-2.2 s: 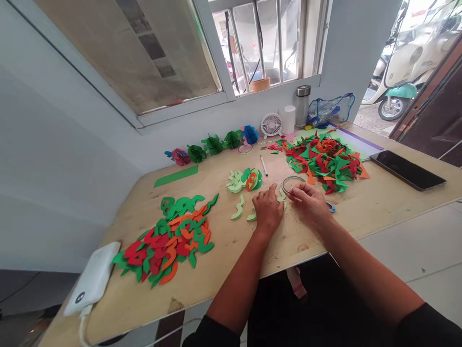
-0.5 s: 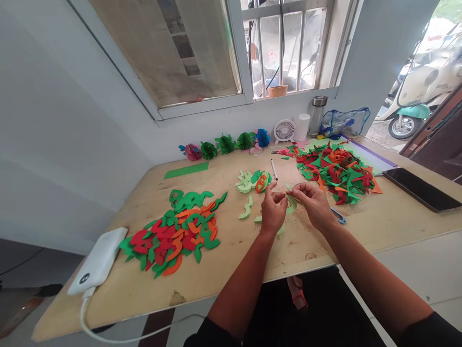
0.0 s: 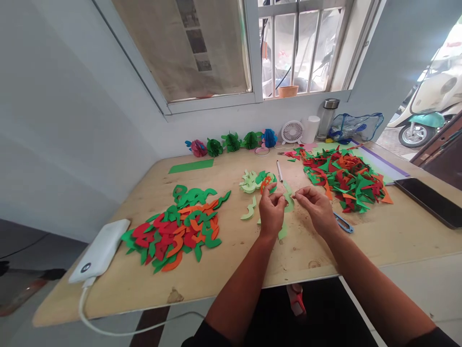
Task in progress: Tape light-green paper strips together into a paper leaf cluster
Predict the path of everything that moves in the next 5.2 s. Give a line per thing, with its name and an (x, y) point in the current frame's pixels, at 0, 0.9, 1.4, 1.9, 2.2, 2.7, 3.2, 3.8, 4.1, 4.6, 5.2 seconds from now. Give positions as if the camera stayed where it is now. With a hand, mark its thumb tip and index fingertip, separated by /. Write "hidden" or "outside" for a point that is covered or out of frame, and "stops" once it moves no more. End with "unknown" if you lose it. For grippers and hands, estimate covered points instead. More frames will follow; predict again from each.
right hand: (295, 195)/(296, 198) (292, 201)/(294, 203) (292, 200)/(294, 203) (292, 201)/(292, 205) (292, 202)/(292, 205) (293, 203)/(293, 206) (294, 204)/(294, 207) (294, 203)/(293, 207) (296, 200)/(295, 202) (293, 203)/(294, 206) (294, 201)/(296, 208)

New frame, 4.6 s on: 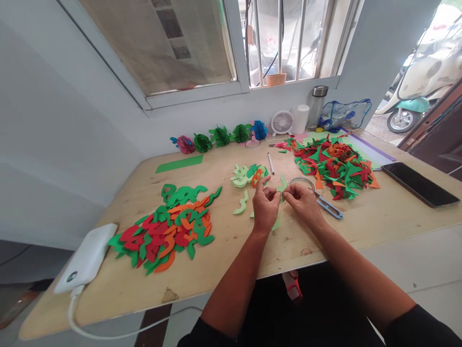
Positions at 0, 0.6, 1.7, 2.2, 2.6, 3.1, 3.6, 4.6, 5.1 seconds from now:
light-green wavy paper strip piece: (282, 188) (284, 190) (286, 195) (284, 197) (275, 191) (277, 188) (284, 183) stops
left hand: (280, 194)/(272, 178) (279, 194)/(274, 179) (282, 199)/(287, 190) (282, 196)/(284, 190) (274, 190)/(266, 179) (275, 189)/(268, 179) (285, 194)/(285, 196) stops
right hand: (284, 194)/(285, 197) (284, 193)/(287, 199) (290, 186)/(289, 192) (287, 189)/(287, 192) (286, 189)/(288, 193) (281, 194)/(283, 197) (289, 187)/(290, 191) (284, 195)/(284, 197) (283, 194)/(283, 197)

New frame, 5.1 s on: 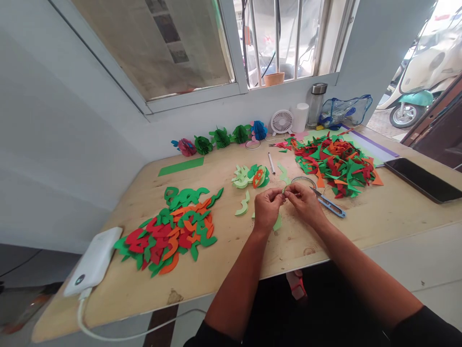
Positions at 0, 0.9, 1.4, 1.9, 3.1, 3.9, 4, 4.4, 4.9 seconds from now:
light-green wavy paper strip piece: (284, 179) (285, 180) (285, 180) (285, 180) (284, 180) (284, 181) (284, 180) (279, 184) (274, 187)
left hand: (285, 194)/(287, 193) (286, 196)/(289, 194) (286, 194)/(287, 193) (284, 195)/(287, 195) (280, 196)/(283, 197) (286, 193)/(285, 198) (286, 193)/(285, 198) (281, 189)/(276, 183) (280, 188)/(276, 187)

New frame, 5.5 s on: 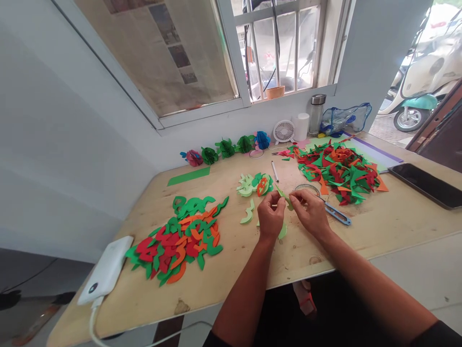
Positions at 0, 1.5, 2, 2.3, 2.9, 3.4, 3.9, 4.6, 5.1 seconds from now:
light-green wavy paper strip piece: (284, 196) (287, 205) (288, 205) (289, 205) (289, 205) (291, 206) (291, 206) (292, 211) (296, 211)
blue-handled thread snips: (334, 213) (334, 213) (334, 213) (334, 213) (325, 205) (321, 206) (317, 211) (320, 213) (317, 215)
left hand: (284, 199)/(285, 197) (287, 198)/(284, 199) (287, 199)/(284, 200) (287, 200)/(285, 200) (288, 199)/(286, 201) (289, 202)/(282, 189) (286, 202)/(282, 186) (287, 206)/(294, 203) (294, 204)/(298, 200)
right hand: (291, 199)/(289, 201) (297, 194)/(295, 198) (324, 194)/(322, 196) (324, 196)/(322, 198) (321, 206)/(321, 199) (317, 197)/(312, 197) (314, 201)/(308, 200) (315, 203)/(309, 202) (311, 206)/(306, 206)

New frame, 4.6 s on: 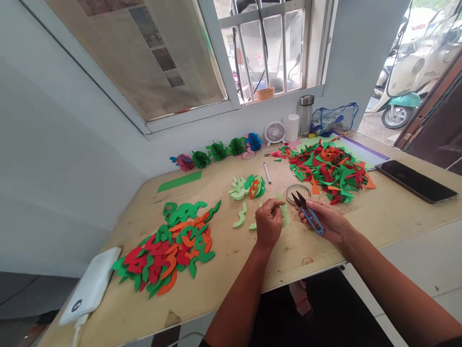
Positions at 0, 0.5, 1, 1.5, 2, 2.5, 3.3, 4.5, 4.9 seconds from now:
light-green wavy paper strip piece: (284, 212) (287, 212) (286, 211) (287, 215) (286, 216) (287, 216) (289, 219) stops
blue-handled thread snips: (309, 214) (306, 216) (305, 218) (305, 217) (312, 208) (315, 200) (337, 216) stops
left hand: (278, 208)/(285, 205) (284, 206)/(289, 201) (286, 205)/(290, 205) (285, 206)/(289, 209) (282, 204)/(284, 208) (284, 204)/(285, 207) (293, 208)/(292, 210) (291, 209)/(292, 209) (292, 213)/(292, 210)
right hand: (305, 203)/(299, 203) (302, 207)/(296, 207) (300, 209)/(293, 206) (300, 210)/(293, 207) (304, 202)/(302, 198) (310, 201)/(310, 198) (296, 207)/(291, 204) (297, 205)/(296, 207) (296, 207)/(295, 210)

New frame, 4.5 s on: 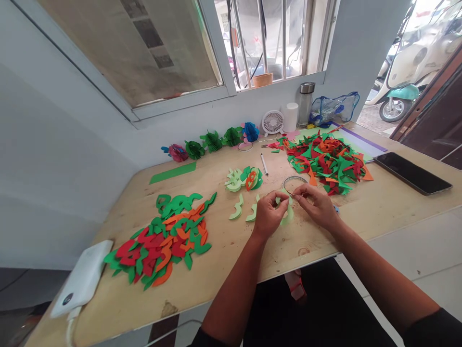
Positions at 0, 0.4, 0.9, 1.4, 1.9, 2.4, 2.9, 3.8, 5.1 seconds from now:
left hand: (288, 201)/(289, 201) (289, 205)/(289, 202) (289, 201)/(288, 197) (289, 202)/(293, 197) (289, 203)/(292, 196) (288, 203)/(291, 194) (288, 203)/(291, 194) (287, 203)/(288, 191) (287, 201)/(288, 189)
right hand: (295, 197)/(294, 199) (293, 200)/(293, 202) (293, 199)/(293, 203) (295, 197)/(295, 202) (295, 197)/(294, 198) (295, 196)/(294, 198) (296, 194)/(294, 197) (295, 193)/(297, 199) (295, 199)/(285, 191)

